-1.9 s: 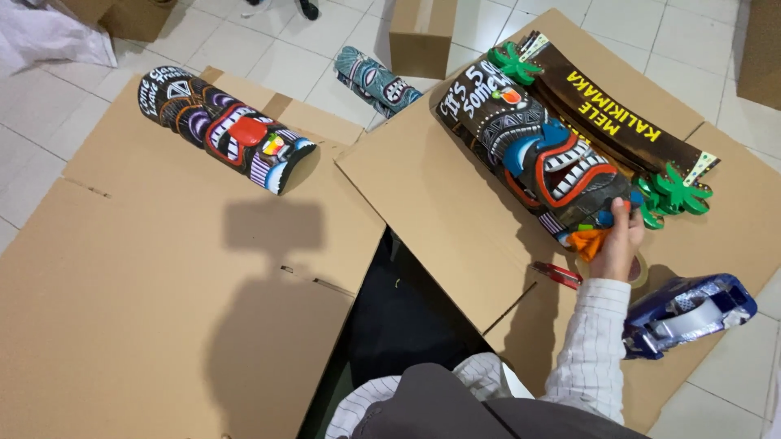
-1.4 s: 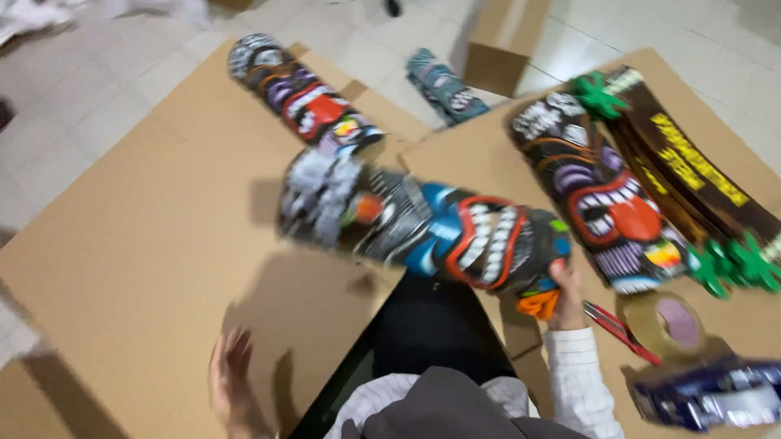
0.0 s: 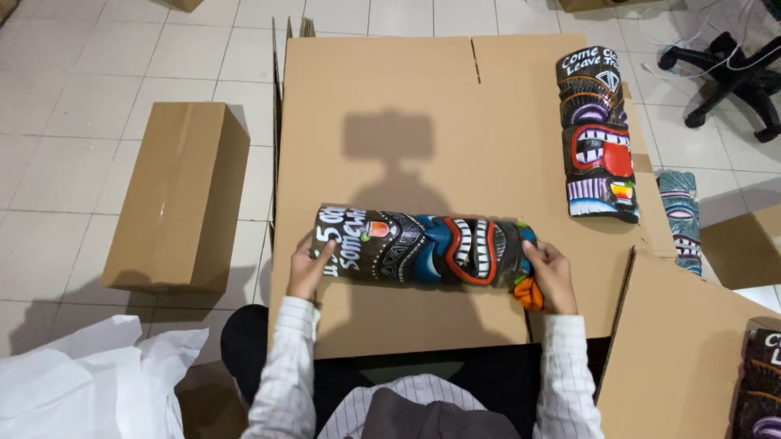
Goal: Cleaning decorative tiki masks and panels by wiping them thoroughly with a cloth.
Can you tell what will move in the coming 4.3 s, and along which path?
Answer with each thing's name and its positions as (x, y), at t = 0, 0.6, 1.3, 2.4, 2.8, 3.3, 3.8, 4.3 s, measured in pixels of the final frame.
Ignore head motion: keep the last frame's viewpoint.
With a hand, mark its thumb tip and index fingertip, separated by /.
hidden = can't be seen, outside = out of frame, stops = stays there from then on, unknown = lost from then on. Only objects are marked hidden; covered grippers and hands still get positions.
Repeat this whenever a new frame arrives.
blue-faced "It's 5 o'clock somewhere" tiki mask: (425, 249) (405, 246) (407, 267) (411, 272) stops
orange cloth: (527, 291) (447, 381) (497, 274) (455, 330) (492, 290) (482, 286) (420, 252) (409, 216)
left hand: (339, 240)/(329, 229) (385, 247)/(371, 241) (388, 271)/(373, 258) (439, 324)/(440, 308) (438, 304)/(409, 259) stops
right hand: (520, 241)/(520, 247) (451, 329)/(445, 323) (520, 269)/(527, 253) (447, 346)/(444, 305) (491, 304)/(495, 276) (473, 291)/(478, 276) (419, 259)/(414, 244) (404, 219)/(390, 217)

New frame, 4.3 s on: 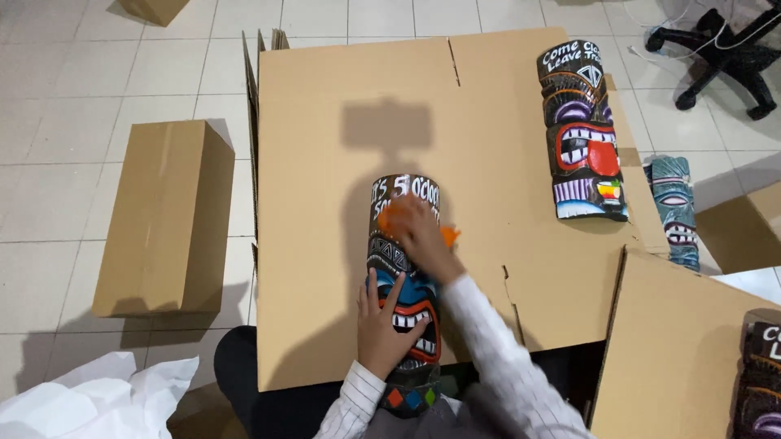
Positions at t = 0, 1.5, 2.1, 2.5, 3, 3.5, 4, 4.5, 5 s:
orange cloth: (403, 222) (397, 203) (398, 195) (396, 215) (430, 171) (448, 200) (444, 217) (429, 184) (399, 243)
left hand: (429, 317)/(402, 271) (435, 312)/(374, 270) stops
right hand: (398, 226)/(383, 223) (372, 213)/(372, 209) (366, 203)/(374, 199) (371, 229)/(364, 216) (431, 175)/(429, 161) (441, 217)/(442, 208) (440, 234)/(438, 235) (416, 197)/(422, 175) (400, 264)/(393, 238)

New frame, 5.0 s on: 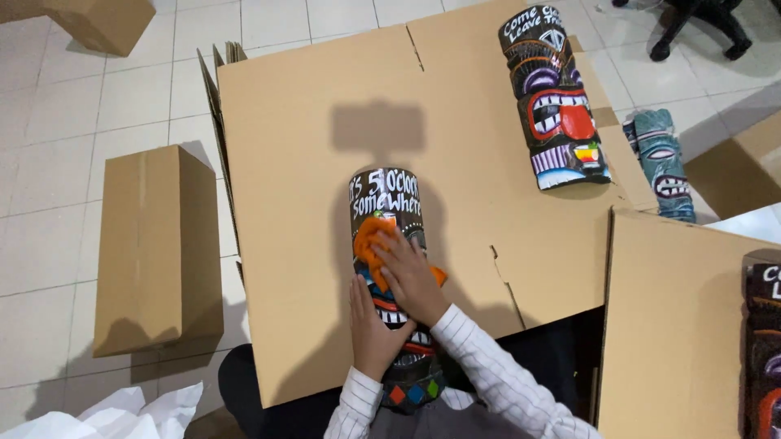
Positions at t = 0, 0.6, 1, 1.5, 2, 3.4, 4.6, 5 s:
orange cloth: (378, 244) (423, 221) (412, 177) (380, 173) (383, 193) stops
right hand: (382, 266)/(372, 240) (417, 234)/(412, 219) (408, 194)/(409, 186) (374, 191)/(371, 170) (377, 214)/(373, 194) stops

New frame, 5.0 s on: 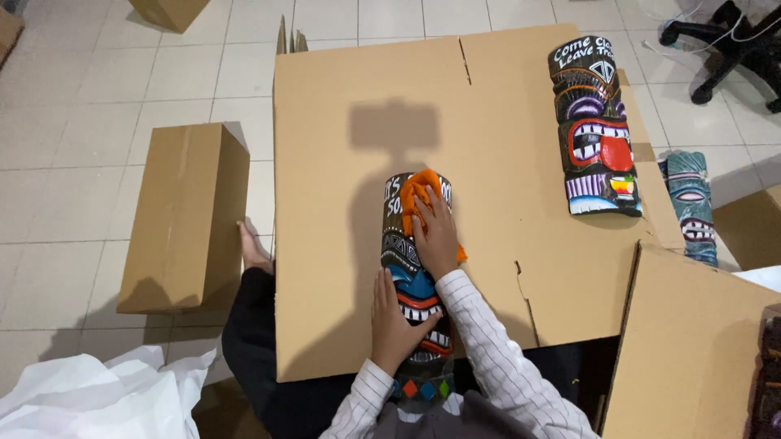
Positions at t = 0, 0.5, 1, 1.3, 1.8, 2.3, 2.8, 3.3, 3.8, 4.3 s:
orange cloth: (421, 194) (412, 222) (425, 188) (426, 188) (426, 188) (425, 187) (428, 185) (428, 187) (603, 229) (658, 268)
right hand: (414, 212)/(412, 194) (410, 242)/(403, 222) (419, 207)/(419, 185) (419, 207)/(419, 185) (419, 206)/(416, 187) (420, 205)/(418, 187) (423, 205)/(424, 185) (421, 204)/(420, 187) (580, 227)/(594, 221) (634, 265)/(662, 268)

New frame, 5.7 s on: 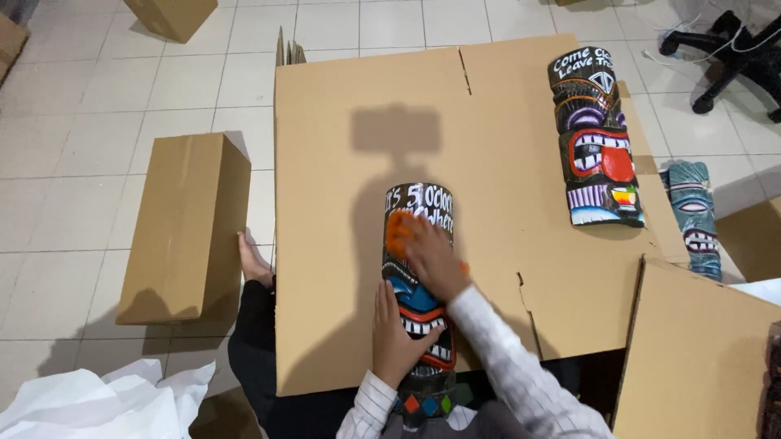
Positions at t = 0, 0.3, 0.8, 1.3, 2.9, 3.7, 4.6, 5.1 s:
orange cloth: (405, 233) (403, 219) (420, 201) (410, 251) (412, 254) (415, 225) (422, 239) (461, 240)
left hand: (443, 327)/(386, 282) (443, 326)/(387, 281) (445, 326)/(386, 282) (445, 325)/(388, 283) (445, 325)/(400, 272) (439, 301)/(391, 258) (451, 302)/(398, 259) (449, 302)/(397, 258)
right hand: (409, 246)/(395, 237) (406, 235)/(398, 209) (385, 198)/(388, 187) (376, 263)/(380, 263) (666, 394)/(651, 398) (384, 242)/(387, 223) (412, 251)/(406, 238) (439, 260)/(442, 238)

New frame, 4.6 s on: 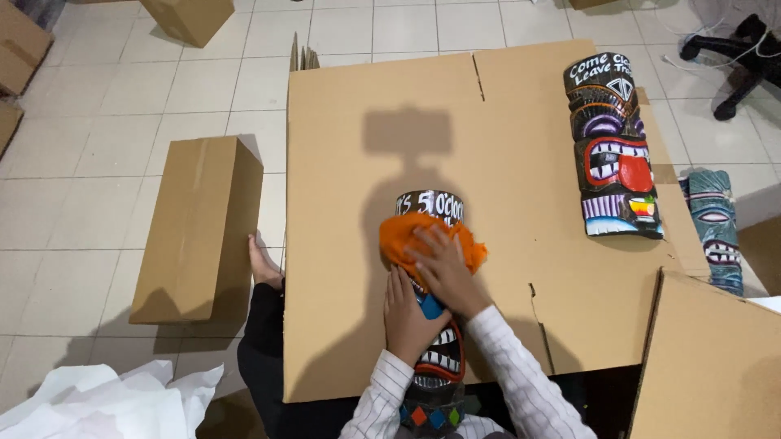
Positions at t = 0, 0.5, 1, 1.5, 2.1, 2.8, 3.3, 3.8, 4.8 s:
orange cloth: (427, 244) (467, 246) (468, 231) (418, 197) (478, 251) (452, 260) (438, 257) (469, 244) (426, 231)
right hand: (417, 256)/(411, 243) (444, 266)/(448, 243) (444, 245)/(444, 225) (395, 216)/(395, 209) (462, 278)/(466, 286) (451, 279)/(447, 282) (458, 271)/(443, 261) (463, 275)/(458, 263) (412, 258)/(405, 252)

